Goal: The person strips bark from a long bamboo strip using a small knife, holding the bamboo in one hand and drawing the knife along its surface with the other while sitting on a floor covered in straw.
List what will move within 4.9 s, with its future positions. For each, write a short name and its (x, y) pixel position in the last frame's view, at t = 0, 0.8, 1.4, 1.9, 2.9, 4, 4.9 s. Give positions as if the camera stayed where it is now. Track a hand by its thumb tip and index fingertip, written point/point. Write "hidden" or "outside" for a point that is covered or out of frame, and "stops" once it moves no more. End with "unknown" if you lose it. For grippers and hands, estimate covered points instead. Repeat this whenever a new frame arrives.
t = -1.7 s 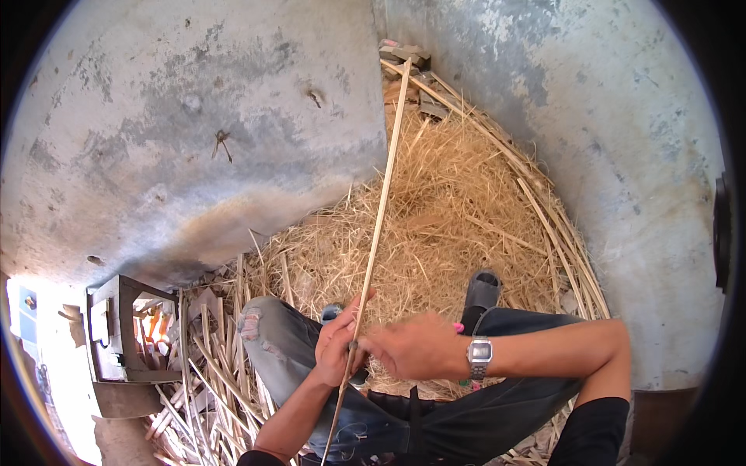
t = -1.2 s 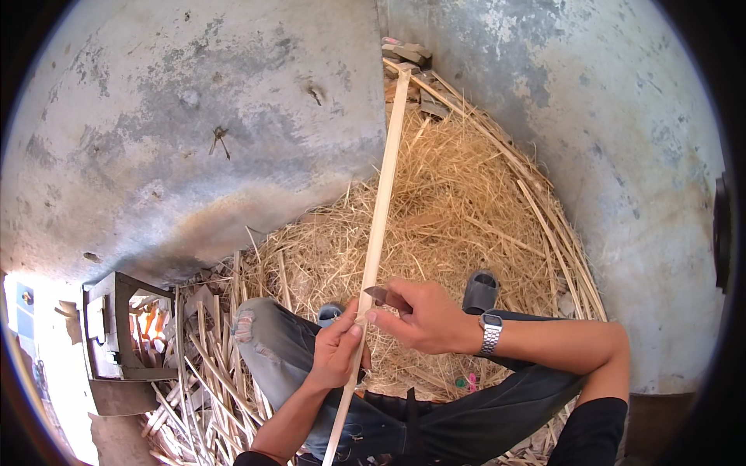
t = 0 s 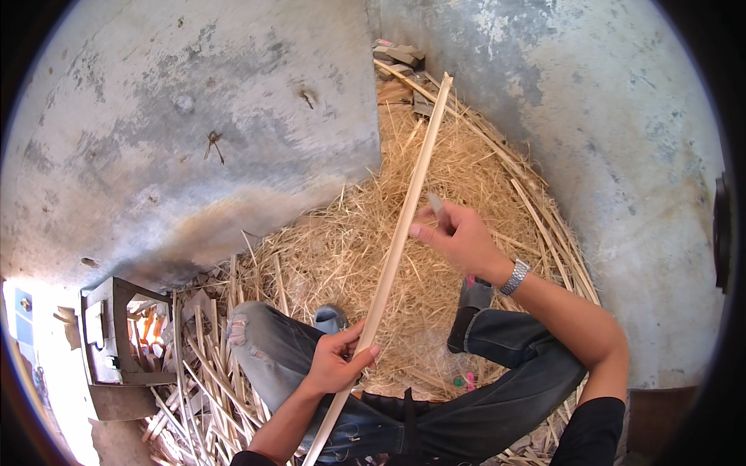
long bamboo strip: (390, 266) (409, 271) (401, 283) (393, 269) (388, 283) (388, 276) (386, 285)
small knife with pink handle: (445, 224) (472, 199) (453, 214) (436, 215) (416, 252) (389, 306) (418, 251)
left hand: (377, 350)/(374, 315) (379, 368)/(393, 345) (359, 344)/(383, 335) (351, 338)/(376, 322) (367, 340)/(368, 312) (367, 332)/(371, 305) (369, 337)/(367, 312)
right hand: (416, 225)/(429, 230) (444, 195)/(446, 205) (454, 213)/(461, 221) (434, 223)/(445, 230) (420, 248)/(434, 252) (393, 308)/(403, 306) (422, 257)/(435, 258)

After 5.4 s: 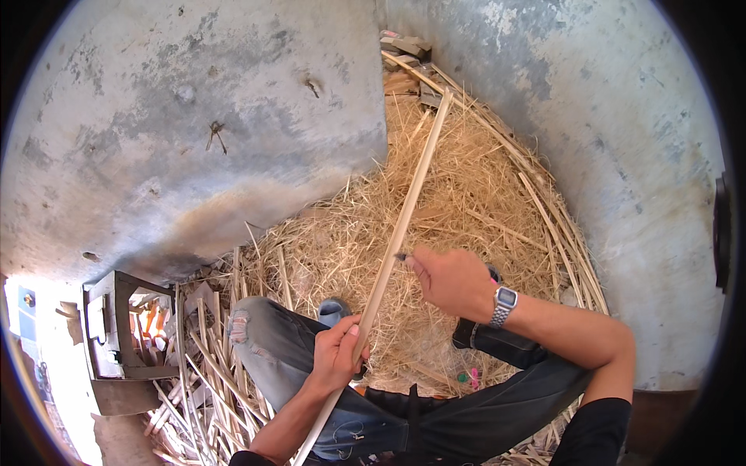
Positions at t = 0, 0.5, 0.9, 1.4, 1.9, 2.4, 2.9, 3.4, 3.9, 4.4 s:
long bamboo strip: (382, 277) (380, 264) (381, 264) (403, 272) (436, 285) (378, 305) (369, 305) (375, 309) stops
small knife with pink handle: (410, 260) (384, 313) (381, 325) (463, 204) (536, 160) (422, 246) (404, 275) (416, 264) (449, 212) (414, 233)
left hand: (358, 327)/(370, 315) (358, 318)/(370, 308) (358, 315)/(370, 305) (368, 337)/(379, 327) (382, 357)/(389, 353) (372, 329)/(376, 312) (367, 329)/(368, 308) (371, 336)/(371, 316) (364, 332)/(375, 331) (353, 329)/(365, 351)
right hand: (410, 267)/(425, 269) (391, 317)/(404, 313) (383, 333)/(398, 325) (435, 200)/(442, 219) (517, 145)/(515, 160) (419, 250)/(429, 245) (397, 283)/(413, 286) (415, 261)/(432, 271) (444, 211)/(458, 227) (407, 247)/(422, 258)

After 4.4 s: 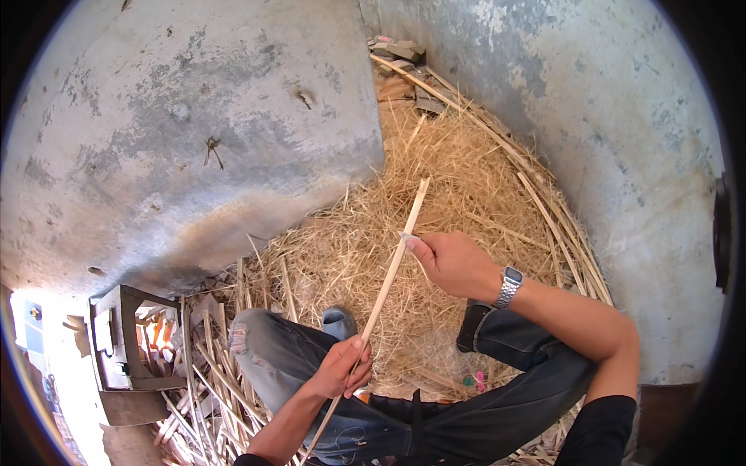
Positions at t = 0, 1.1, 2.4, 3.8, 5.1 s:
long bamboo strip: (372, 320) (382, 324) (379, 282) (419, 292) (422, 375)
small knife with pink handle: (411, 240) (449, 210) (479, 207) (458, 252) (512, 293)
left hand: (354, 337)/(366, 358) (365, 339)/(374, 360) (372, 344)/(374, 310) (392, 359)/(406, 342) (392, 417)/(398, 419)
right hand: (404, 255)/(421, 264) (444, 207)/(463, 230) (475, 217)/(476, 204) (436, 296)/(468, 317) (508, 298)/(526, 315)

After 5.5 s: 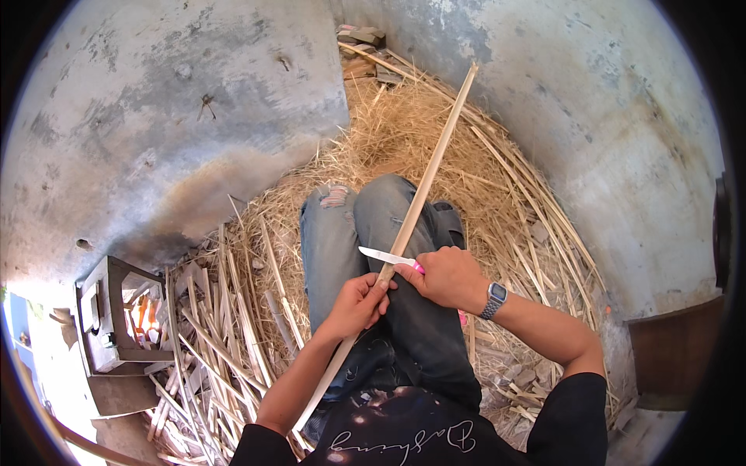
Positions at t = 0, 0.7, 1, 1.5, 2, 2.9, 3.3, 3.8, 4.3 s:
long bamboo strip: (397, 250) (392, 256) (389, 262) (380, 283) (371, 288) (418, 263) (429, 263) (426, 241) (409, 208)
small knife with pink handle: (408, 263) (406, 268) (414, 251) (436, 192) (437, 201) (478, 198) (468, 224) (443, 239) (411, 236)
left hand: (385, 282)/(395, 289) (381, 288)/(393, 296) (374, 310)/(384, 316) (353, 345)/(364, 350) (332, 368)/(341, 373) (368, 347)/(375, 341) (390, 341)/(395, 328) (376, 332)/(384, 337) (372, 274)/(370, 296)
right hand: (404, 266)/(426, 269) (401, 264)/(433, 264) (408, 253)/(441, 260) (428, 203)/(455, 221) (429, 205)/(458, 222) (476, 209)/(462, 217) (470, 225)/(451, 235) (453, 251)/(451, 271) (403, 244)/(435, 256)

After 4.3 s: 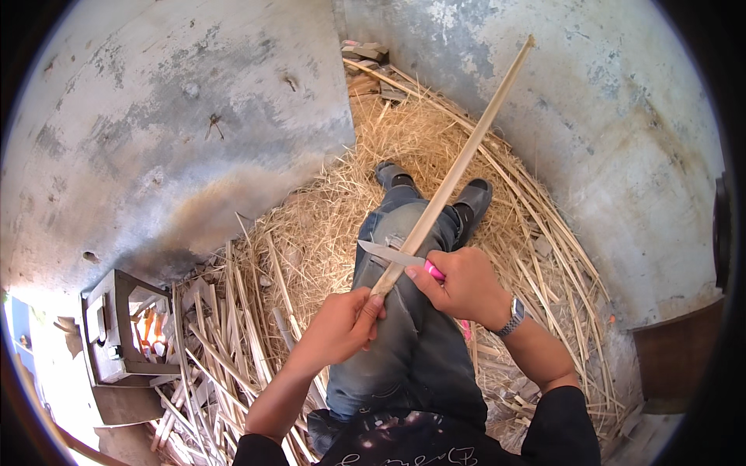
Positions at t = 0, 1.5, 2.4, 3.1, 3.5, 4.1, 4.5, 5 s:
long bamboo strip: (417, 235) (407, 261) (395, 264) (389, 273) (375, 288) (381, 290) (387, 286) (386, 285)
small knife with pink handle: (420, 263) (423, 270) (454, 200) (486, 175) (524, 148) (582, 127) (515, 138) (518, 123)
left hand: (382, 300)/(381, 320) (384, 297)/(374, 307) (377, 302)/(366, 308) (349, 338)/(343, 345) (326, 359)/(324, 366) (327, 365)/(324, 376) (335, 360)/(337, 374) (336, 353)/(326, 359)
right hand: (412, 272)/(442, 282) (412, 282)/(440, 290) (452, 209)/(470, 222) (474, 185)/(489, 203) (510, 151)/(518, 173) (567, 115)/(563, 144) (516, 136)/(505, 157) (520, 125)/(527, 149)

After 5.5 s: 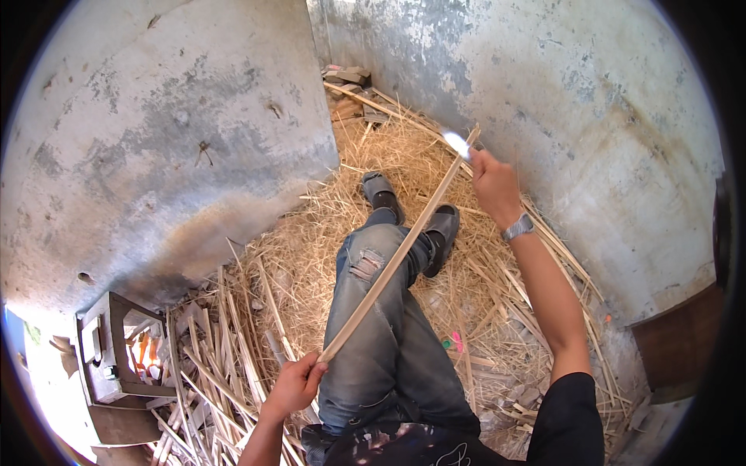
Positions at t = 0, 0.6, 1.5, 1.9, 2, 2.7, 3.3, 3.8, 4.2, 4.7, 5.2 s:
long bamboo strip: (371, 297) (369, 296) (376, 291) (382, 285) (388, 280) (393, 263) (397, 259) (393, 264) (396, 261) (400, 256) (404, 250)
small knife with pink handle: (470, 155) (422, 210) (473, 151) (457, 174) (485, 152) (434, 205) (424, 213) (390, 283) (434, 219) (436, 221) (410, 262)
left hand: (326, 366)/(320, 373) (327, 366)/(322, 373) (329, 365)/(319, 371) (333, 358)/(322, 363) (339, 352)/(328, 358) (354, 337)/(341, 344) (362, 329)/(347, 338) (367, 317)/(353, 329) (382, 295)/(363, 307) (337, 346)/(329, 323) (362, 323)/(357, 301)
right hand: (475, 152)/(480, 167) (436, 203)/(446, 211) (476, 148)/(478, 162) (463, 168)/(467, 178) (482, 151)/(484, 163) (434, 204)/(442, 216) (431, 213)/(437, 225) (402, 266)/(417, 275) (436, 218)/(441, 238) (436, 224)/(440, 235) (416, 263)/(420, 263)

